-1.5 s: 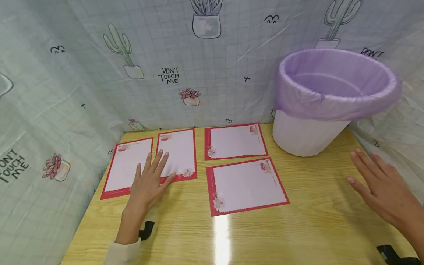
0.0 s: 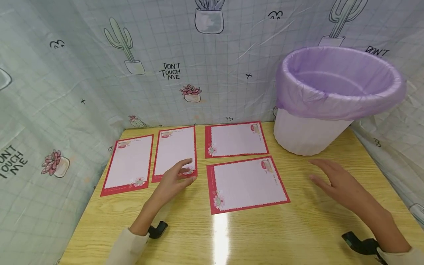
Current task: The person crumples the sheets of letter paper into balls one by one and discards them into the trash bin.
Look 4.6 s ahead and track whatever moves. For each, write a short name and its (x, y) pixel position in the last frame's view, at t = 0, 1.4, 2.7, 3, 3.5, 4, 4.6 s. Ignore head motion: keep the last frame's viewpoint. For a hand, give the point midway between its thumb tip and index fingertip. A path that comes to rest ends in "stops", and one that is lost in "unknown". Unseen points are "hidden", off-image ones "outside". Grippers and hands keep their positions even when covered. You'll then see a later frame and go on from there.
red-bordered letter paper: (248, 184) (248, 184) (247, 184) (246, 180) (247, 173) (243, 170) (245, 167)
left hand: (193, 169) (210, 176) (213, 171) (211, 167) (212, 160) (220, 157) (234, 154)
right hand: (309, 170) (274, 174) (271, 165) (273, 162) (270, 152) (264, 149) (251, 148)

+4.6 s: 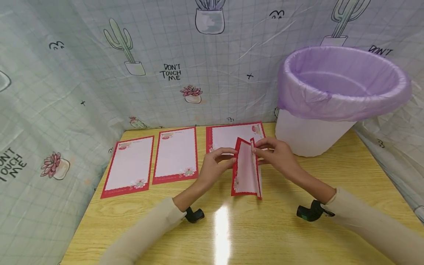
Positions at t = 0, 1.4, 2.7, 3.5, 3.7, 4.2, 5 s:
red-bordered letter paper: (246, 169) (247, 157) (243, 160) (244, 159) (243, 157) (242, 154) (235, 153)
left hand: (236, 156) (226, 145) (222, 154) (228, 155) (231, 156) (235, 152) (231, 144)
right hand: (253, 150) (260, 141) (255, 148) (252, 147) (251, 145) (247, 139) (246, 145)

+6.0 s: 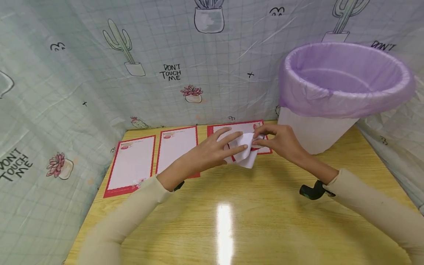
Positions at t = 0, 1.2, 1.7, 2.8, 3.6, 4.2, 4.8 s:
red-bordered letter paper: (243, 149) (246, 148) (244, 145) (236, 146) (232, 145) (236, 148) (236, 147)
left hand: (235, 157) (240, 150) (239, 145) (232, 145) (228, 137) (229, 139) (232, 150)
right hand: (254, 142) (251, 139) (248, 135) (238, 143) (237, 147) (238, 147) (244, 142)

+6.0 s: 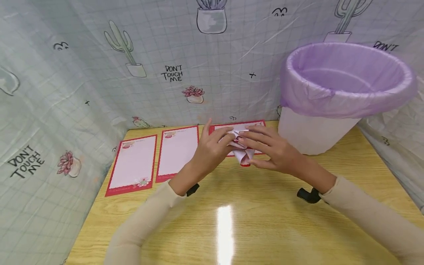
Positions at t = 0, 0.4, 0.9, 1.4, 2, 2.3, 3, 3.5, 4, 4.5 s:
red-bordered letter paper: (241, 146) (239, 142) (240, 139) (240, 140) (239, 141) (238, 130) (240, 136) (243, 138) (243, 142) (243, 138)
left hand: (235, 141) (237, 141) (237, 140) (235, 134) (235, 137) (228, 129) (233, 135) (239, 142) (242, 142) (238, 141)
right hand: (242, 151) (239, 149) (243, 142) (245, 142) (243, 142) (243, 131) (242, 134) (248, 137) stops

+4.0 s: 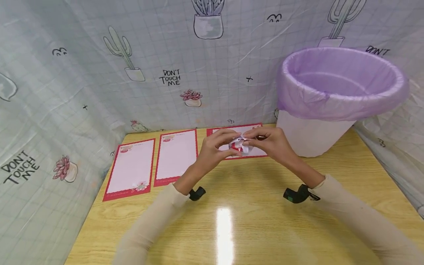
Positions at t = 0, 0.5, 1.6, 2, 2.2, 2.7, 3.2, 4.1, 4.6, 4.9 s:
red-bordered letter paper: (240, 145) (240, 141) (241, 138) (242, 140) (239, 138) (236, 138) (240, 142) (235, 136) (234, 141) (236, 139)
left hand: (239, 146) (235, 144) (235, 143) (236, 146) (237, 138) (240, 135) (236, 144) (233, 140) stops

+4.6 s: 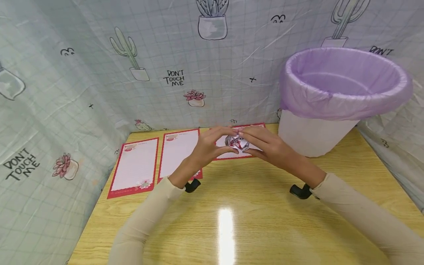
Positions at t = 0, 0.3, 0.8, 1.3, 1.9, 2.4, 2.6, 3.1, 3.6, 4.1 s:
red-bordered letter paper: (237, 142) (240, 140) (241, 137) (235, 136) (241, 116) (253, 98) (263, 85) (299, 55) (334, 39) (322, 39)
left hand: (236, 144) (237, 142) (238, 142) (233, 140) (238, 119) (252, 100) (263, 87) (300, 57) (335, 40) (326, 40)
right hand: (242, 144) (243, 141) (251, 140) (338, 107) (415, 81) (406, 81) (404, 80) (406, 82) (402, 81) (401, 81)

